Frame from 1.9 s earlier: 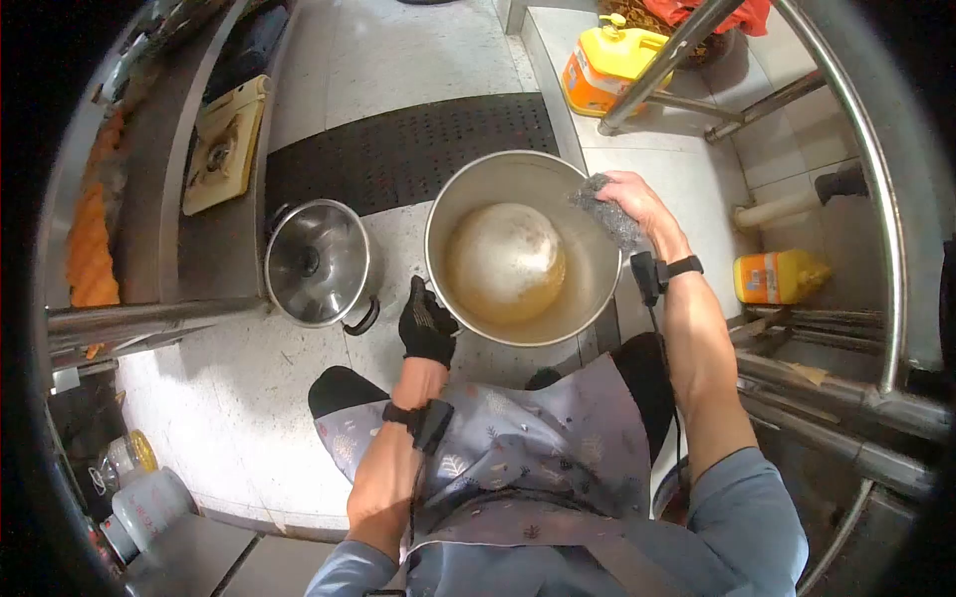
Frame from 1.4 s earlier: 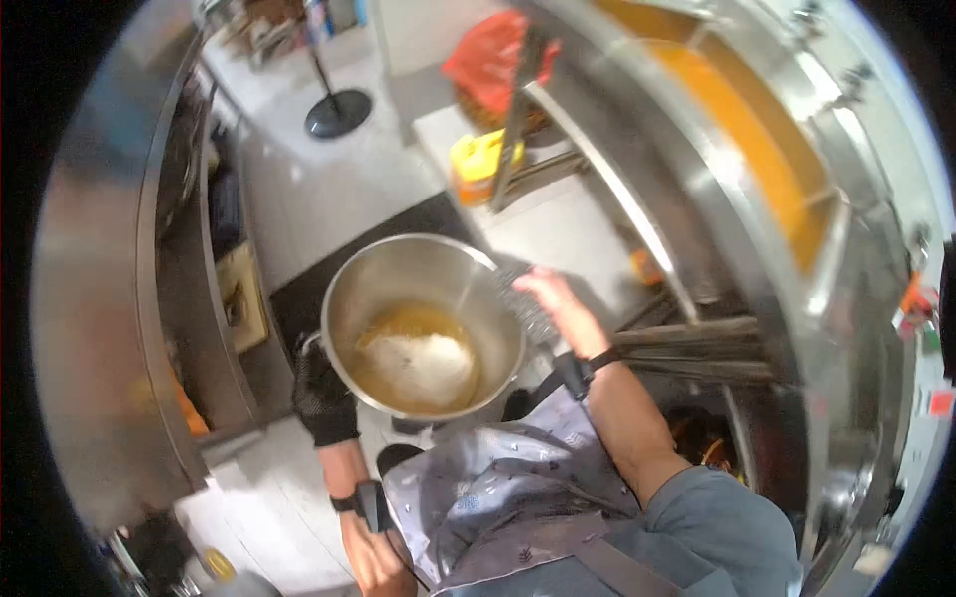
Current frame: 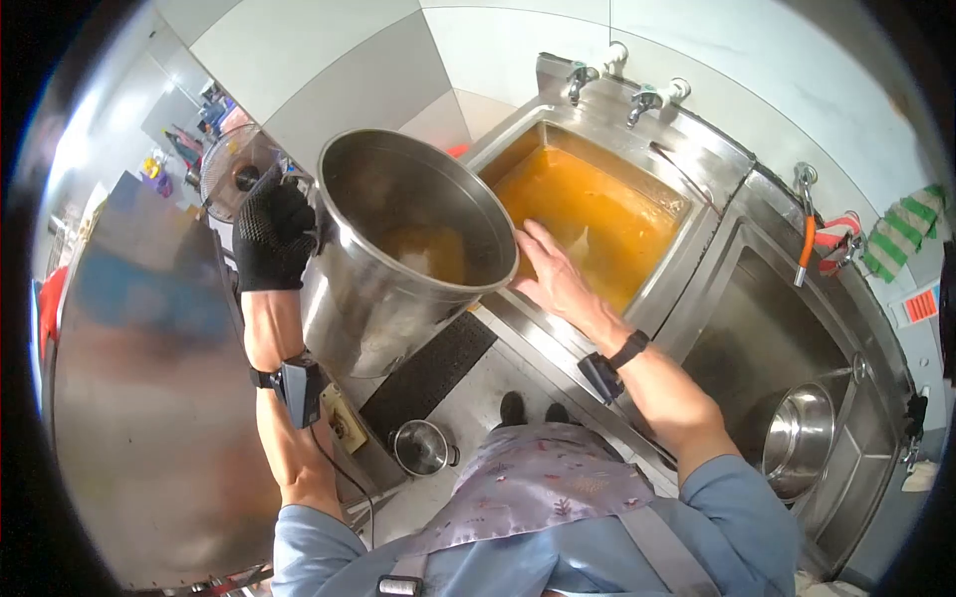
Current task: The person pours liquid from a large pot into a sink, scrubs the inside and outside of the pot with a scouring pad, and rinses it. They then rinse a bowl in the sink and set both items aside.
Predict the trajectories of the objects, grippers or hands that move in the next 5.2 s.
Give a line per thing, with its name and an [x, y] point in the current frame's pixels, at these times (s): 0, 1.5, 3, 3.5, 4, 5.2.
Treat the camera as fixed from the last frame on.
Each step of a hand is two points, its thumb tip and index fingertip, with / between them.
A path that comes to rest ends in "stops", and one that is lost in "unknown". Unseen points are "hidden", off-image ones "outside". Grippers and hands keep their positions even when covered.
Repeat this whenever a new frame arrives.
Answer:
large stainless steel stockpot: [403, 246] [441, 187] [460, 134] [456, 172] [427, 187] [400, 183]
left hand: [270, 259]/[275, 270] [549, 109]/[549, 99] [319, 152]/[330, 141] [330, 204]/[339, 193] [361, 197]/[370, 188] [388, 191]/[381, 198]
right hand: [513, 285]/[514, 238] [516, 282]/[512, 274] [590, 151]/[569, 149] [603, 159]/[583, 157] [509, 150]/[502, 165] [381, 131]/[388, 144]

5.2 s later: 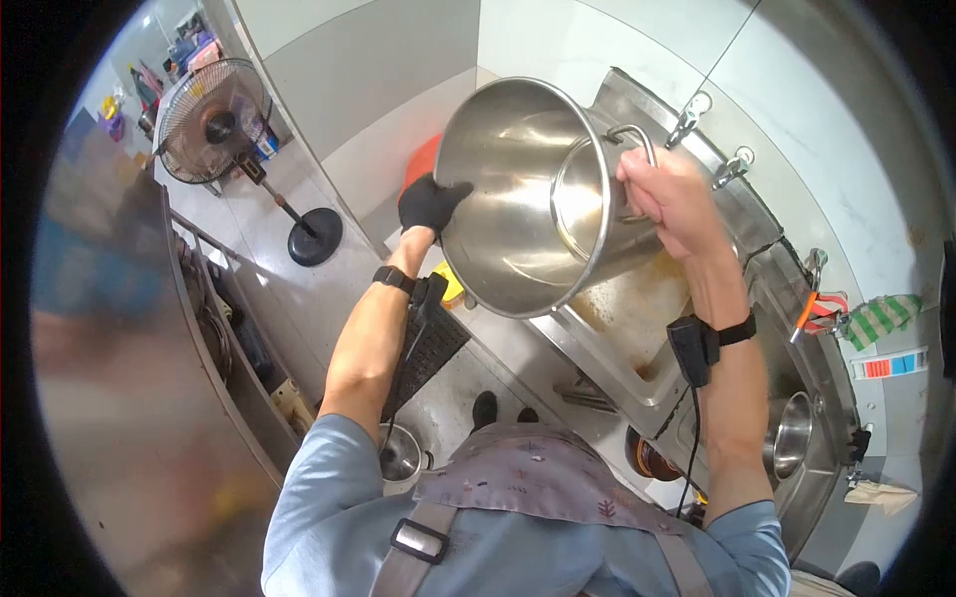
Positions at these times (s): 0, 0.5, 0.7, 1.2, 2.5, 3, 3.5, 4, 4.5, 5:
large stainless steel stockpot: [541, 199] [541, 190] [541, 187] [537, 201] [602, 305] [604, 267] [615, 223] [641, 203] [633, 193] [614, 185]
left hand: [473, 188]/[447, 190] [509, 120]/[461, 79] [485, 166]/[447, 125] [465, 143]/[461, 149] [582, 221]/[587, 161] [583, 168]/[568, 171] [534, 177]/[523, 179] [620, 252]/[598, 221] [598, 251]/[584, 226] [557, 243]/[539, 199]
right hand: [628, 156]/[624, 175] [625, 150]/[622, 175] [626, 146]/[624, 170] [631, 158]/[636, 184] [578, 212]/[583, 188] [661, 325]/[671, 288] [689, 215]/[687, 186] [676, 241]/[673, 235] [598, 289]/[594, 283] [596, 283]/[595, 282]

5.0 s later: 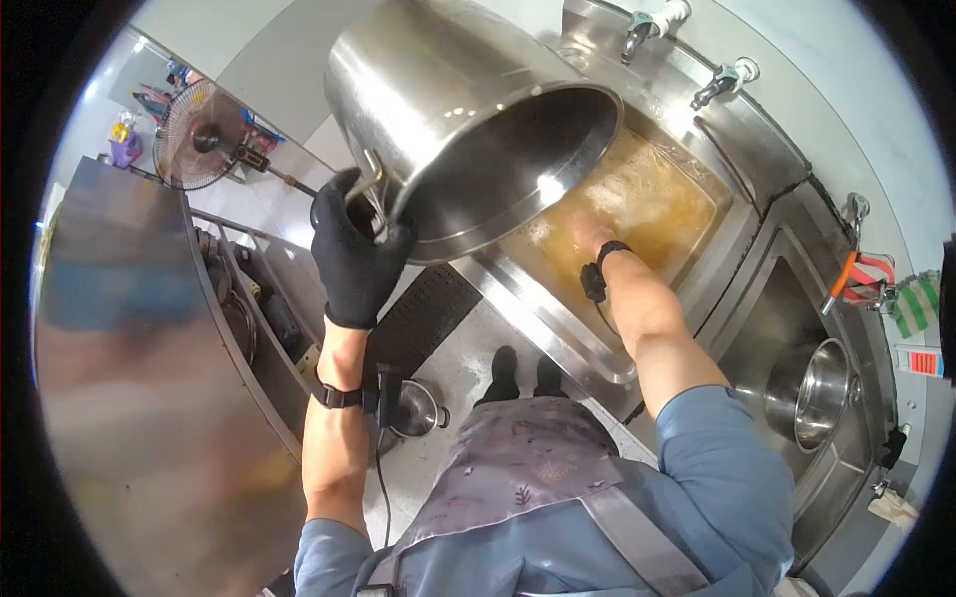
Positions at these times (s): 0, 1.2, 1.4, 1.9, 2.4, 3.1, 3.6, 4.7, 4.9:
large stainless steel stockpot: [471, 127] [455, 134] [470, 129] [496, 127] [506, 142] [530, 133] [505, 122] [524, 118] [541, 108]
left hand: [400, 215]/[359, 176] [398, 193]/[378, 150] [403, 195]/[385, 158] [418, 191]/[400, 150] [426, 185]/[410, 152] [441, 196]/[414, 163] [414, 199]/[398, 160] [463, 170]/[437, 148] [482, 168]/[457, 142]
right hand: [574, 234]/[576, 233] [439, 205]/[452, 177] [531, 140]/[528, 115] [510, 113]/[509, 93] [533, 190]/[523, 170] [446, 122]/[444, 104] [463, 111]/[460, 96] [535, 121]/[533, 99] [443, 185]/[442, 158]

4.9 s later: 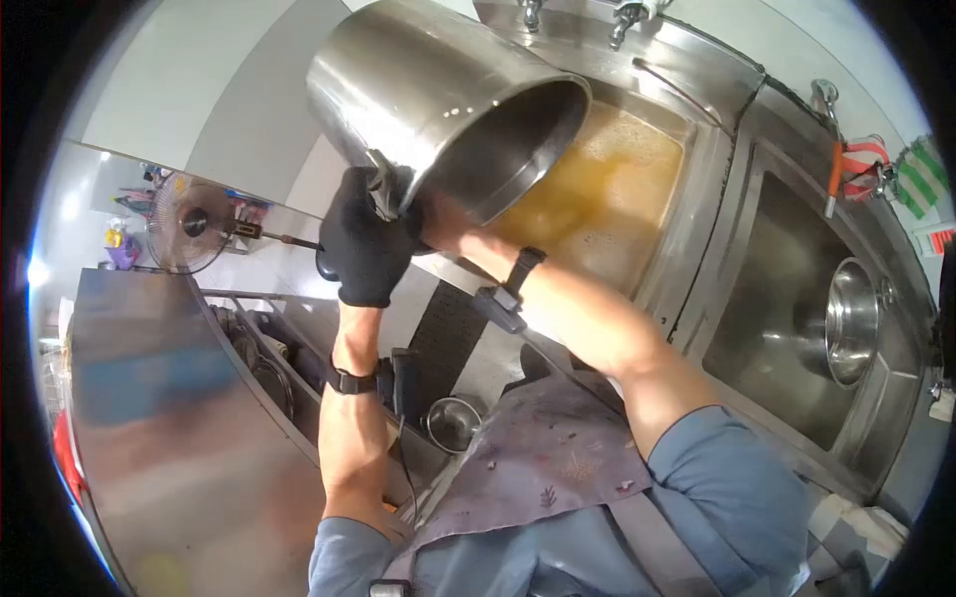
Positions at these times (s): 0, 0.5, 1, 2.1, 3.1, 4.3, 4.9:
large stainless steel stockpot: [445, 113] [444, 117] [425, 124] [355, 160] [353, 163] [357, 152] [368, 129]
steel wool scouring pad: hidden hidden hidden hidden hidden [379, 201] [506, 175]
left hand: [409, 190]/[376, 174] [414, 187]/[383, 172] [387, 203]/[355, 187] [334, 262]/[313, 255] [335, 263]/[312, 254] [326, 142]/[321, 102] [364, 149]/[337, 100]
right hand: [400, 213]/[393, 187] [441, 212]/[430, 193] [387, 205]/[388, 191] [437, 182]/[435, 164] [457, 184]/[454, 169] [400, 210]/[400, 192] [438, 192]/[438, 169]

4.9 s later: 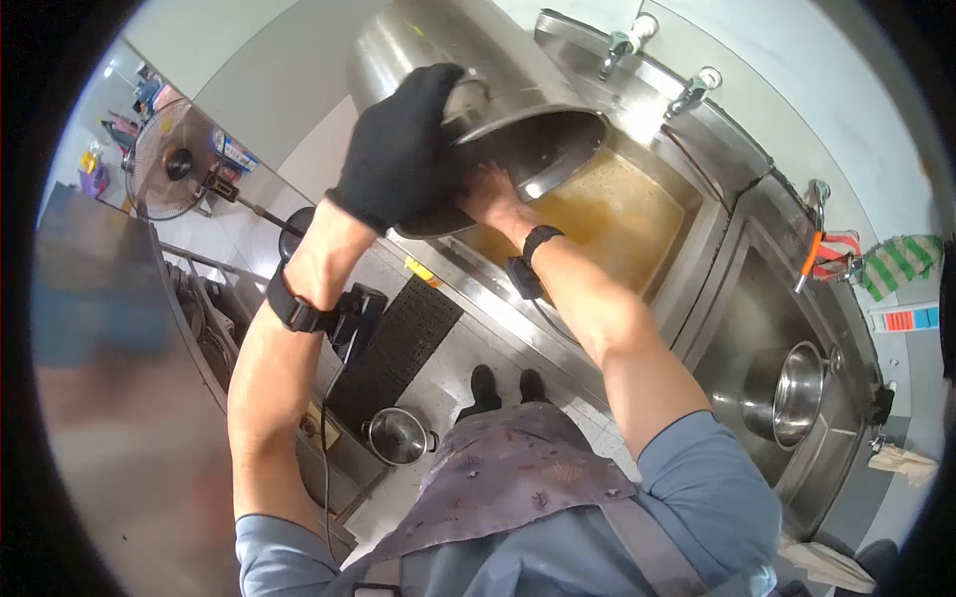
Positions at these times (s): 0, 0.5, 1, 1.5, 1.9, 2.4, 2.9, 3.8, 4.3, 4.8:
large stainless steel stockpot: [478, 112] [498, 122] [478, 107] [489, 104] [492, 104] [472, 108] [494, 108] [471, 118] [453, 117] [469, 119]
steel wool scouring pad: [526, 200] [612, 214] [561, 204] [495, 195] [432, 190] [427, 208] [431, 209] hidden hidden hidden
left hand: [461, 129]/[463, 70] [477, 101]/[491, 36] [517, 50]/[526, 22] [514, 81]/[525, 38] [526, 90]/[534, 46] [509, 87]/[522, 43] [483, 116]/[528, 53] [521, 67]/[543, 14] [530, 77]/[557, 16] [562, 99]/[578, 38]
right hand: [459, 199]/[462, 177] [607, 228]/[608, 212] [555, 140]/[543, 118] [502, 138]/[501, 122] [439, 190]/[426, 167] [428, 217]/[423, 190] [437, 220]/[429, 195] [483, 137]/[475, 115] [445, 187]/[438, 170] [472, 211]/[461, 200]

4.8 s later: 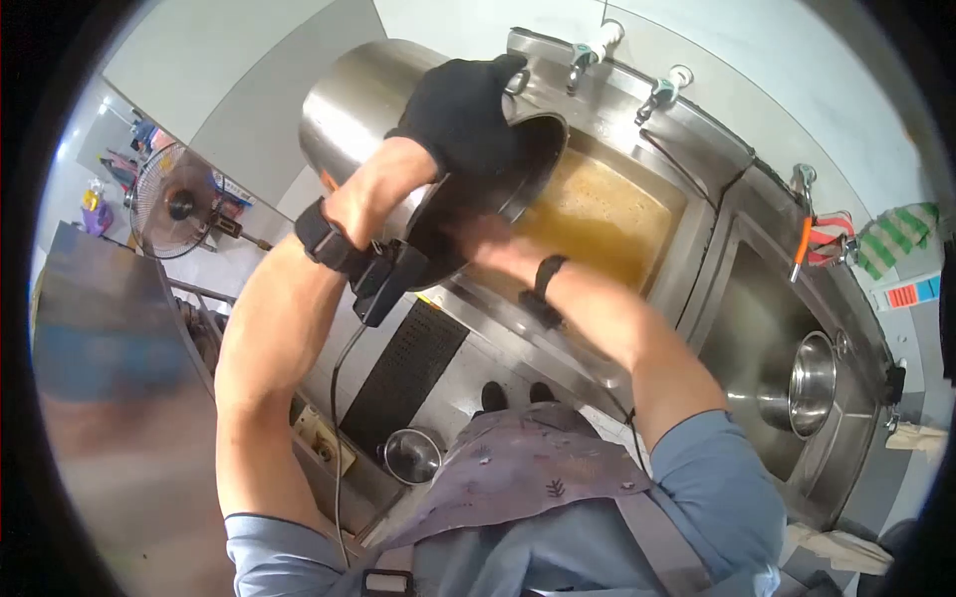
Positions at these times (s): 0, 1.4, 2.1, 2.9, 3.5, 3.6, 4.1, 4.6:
large stainless steel stockpot: [433, 157] [447, 157] [436, 160] [443, 170] [471, 156] [472, 154] [449, 170] [433, 174]
steel wool scouring pad: hidden hidden [418, 262] [550, 201] [555, 210] [557, 206] [520, 235] [507, 252]
left hand: [517, 126]/[527, 63] [448, 165]/[453, 89] [454, 152]/[461, 82] [472, 150]/[482, 87] [528, 132]/[570, 87] [517, 114]/[561, 73] [488, 94]/[520, 45] [458, 186]/[453, 118]
right hand: [459, 237]/[448, 227] [444, 167]/[440, 151] [421, 253]/[414, 233] [543, 167]/[552, 165] [546, 180]/[545, 184] [548, 176]/[546, 181] [507, 203]/[504, 208] [499, 227]/[492, 230]

